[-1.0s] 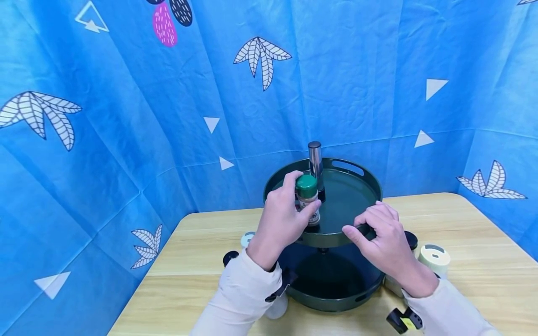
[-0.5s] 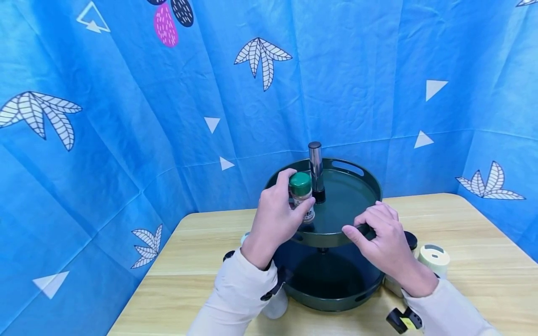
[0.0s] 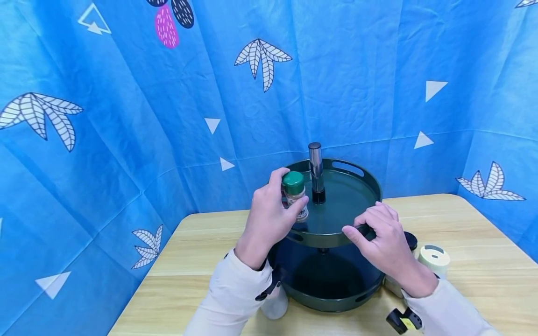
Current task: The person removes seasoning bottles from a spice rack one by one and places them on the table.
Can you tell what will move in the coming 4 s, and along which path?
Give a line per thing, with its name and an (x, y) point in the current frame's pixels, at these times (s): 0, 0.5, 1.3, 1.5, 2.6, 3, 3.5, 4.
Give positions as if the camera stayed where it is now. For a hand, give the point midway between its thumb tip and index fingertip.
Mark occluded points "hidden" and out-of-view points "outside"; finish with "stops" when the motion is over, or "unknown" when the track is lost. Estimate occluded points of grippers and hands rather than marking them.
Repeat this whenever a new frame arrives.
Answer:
clear seasoning bottle with green cap: (296, 196) (290, 196) (278, 195) (274, 196) (256, 203) (251, 209) (246, 218) (246, 228)
left hand: (295, 185) (288, 185) (276, 184) (272, 185) (253, 193) (248, 200) (243, 209) (242, 219)

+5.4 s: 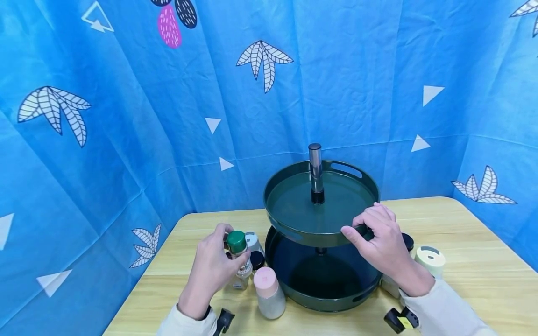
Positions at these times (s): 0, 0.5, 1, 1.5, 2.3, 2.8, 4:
clear seasoning bottle with green cap: (240, 254) (240, 260) (240, 266) (244, 277) (245, 284) (247, 288) hidden
left hand: (238, 244) (237, 252) (238, 260) (242, 270) (244, 279) (246, 284) unknown

